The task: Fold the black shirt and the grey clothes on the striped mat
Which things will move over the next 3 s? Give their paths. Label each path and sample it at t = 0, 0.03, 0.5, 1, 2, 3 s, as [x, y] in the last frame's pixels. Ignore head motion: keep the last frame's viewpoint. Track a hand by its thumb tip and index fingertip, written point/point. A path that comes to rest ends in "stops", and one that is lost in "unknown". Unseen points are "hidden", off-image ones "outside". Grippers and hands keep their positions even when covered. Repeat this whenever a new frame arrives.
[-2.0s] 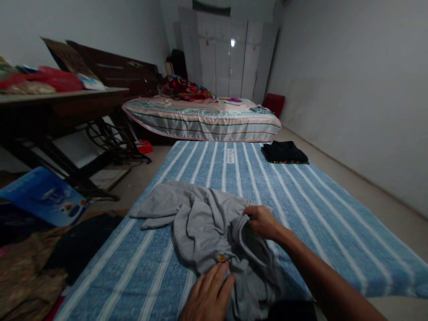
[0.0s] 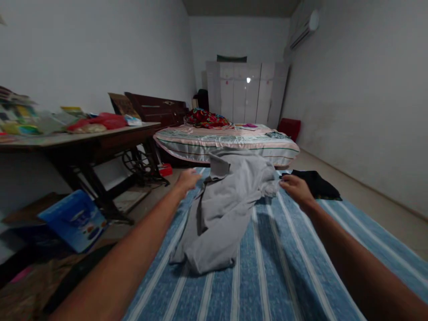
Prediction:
grey T-shirt: [231, 201] [229, 203] [228, 210] [226, 211] [238, 239] [241, 243]
left hand: [204, 174]/[200, 173] [203, 183]/[200, 181] [193, 230]/[188, 233] [197, 239]/[193, 244] [176, 268]/[174, 265] [161, 311]/[155, 309]
right hand: [278, 182]/[280, 181] [275, 190]/[276, 190] [223, 237]/[221, 228] [198, 258]/[201, 243] [323, 292]/[324, 290] [330, 296]/[335, 300]

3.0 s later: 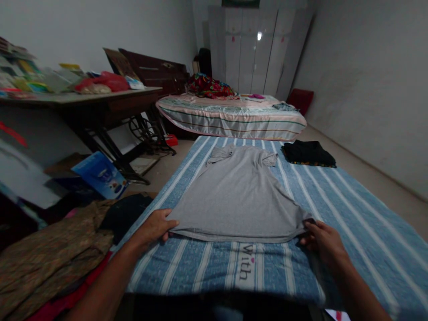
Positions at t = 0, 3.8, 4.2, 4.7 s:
grey T-shirt: [239, 190] hidden [239, 181] [239, 179]

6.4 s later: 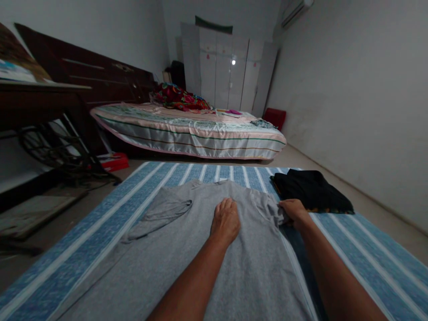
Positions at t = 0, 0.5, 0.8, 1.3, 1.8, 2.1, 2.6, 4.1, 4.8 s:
grey T-shirt: [211, 250] [213, 251] [213, 252] [213, 251] [213, 253] [214, 252] [207, 256] [195, 259] [198, 256]
left hand: [233, 213]/[236, 206] [234, 214]/[237, 207] [234, 213]/[237, 207] [234, 213]/[237, 206] [242, 213]/[238, 204] [243, 213]/[240, 205] [239, 215]/[239, 208] [102, 213]/[99, 213] [170, 201]/[176, 202]

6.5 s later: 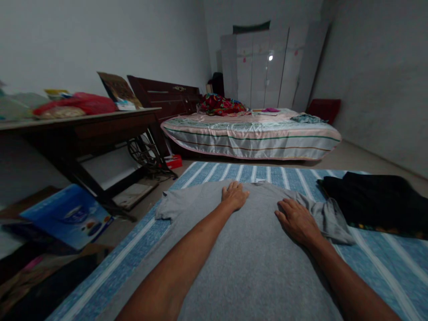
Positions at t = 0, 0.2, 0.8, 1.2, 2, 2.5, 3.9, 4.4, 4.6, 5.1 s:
grey T-shirt: [241, 243] [241, 243] [241, 243] [241, 243] [241, 243] [241, 243] [254, 257] [253, 258] [252, 259] [248, 260]
left hand: [247, 191]/[243, 187] [253, 191]/[250, 185] [257, 206]/[255, 199] [180, 236]/[186, 224] [186, 235]/[189, 219] [181, 244]/[189, 229] [177, 221]/[178, 224] [183, 227]/[183, 229] [183, 220]/[182, 223] [163, 225]/[170, 221]
right hand: [277, 211]/[277, 206] [277, 211]/[277, 207] [277, 214]/[277, 208] [278, 214]/[278, 209] [280, 235]/[281, 223] outside/[319, 300] [168, 257]/[177, 238] stops

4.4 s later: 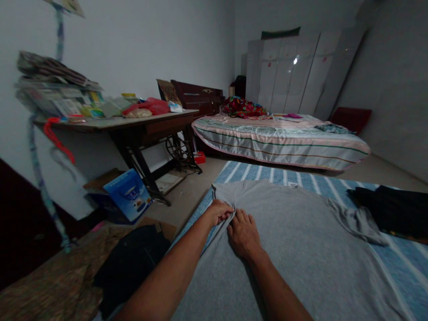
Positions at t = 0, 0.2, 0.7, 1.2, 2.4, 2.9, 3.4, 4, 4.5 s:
left hand: [234, 208]/[232, 210] [233, 202]/[231, 205] [219, 204]/[223, 202] [225, 215]/[232, 213] [216, 274]/[218, 251] [212, 294]/[213, 267] outside outside outside
right hand: [230, 225]/[231, 215] [230, 225]/[230, 214] [229, 225]/[231, 214] [229, 225]/[228, 213] [377, 312]/[377, 292] outside outside outside outside

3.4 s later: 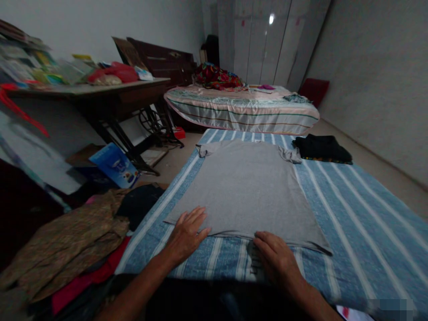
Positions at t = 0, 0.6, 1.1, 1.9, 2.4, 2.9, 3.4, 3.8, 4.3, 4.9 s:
left hand: [207, 229]/[208, 217] [216, 236]/[222, 235] [229, 233]/[233, 230] [229, 234]/[231, 237] [231, 233]/[229, 241] [229, 240]/[227, 245] [231, 242]/[229, 248] [235, 241]/[232, 246] [235, 236]/[232, 243] [232, 243]/[231, 246]
right hand: [263, 250]/[253, 241] [251, 242]/[245, 239] [247, 238]/[241, 239] [247, 243]/[241, 243] [247, 244]/[241, 244] [247, 248]/[240, 247] [246, 251]/[240, 248] [246, 249]/[242, 250] [249, 245]/[241, 246] [247, 249]/[240, 242]

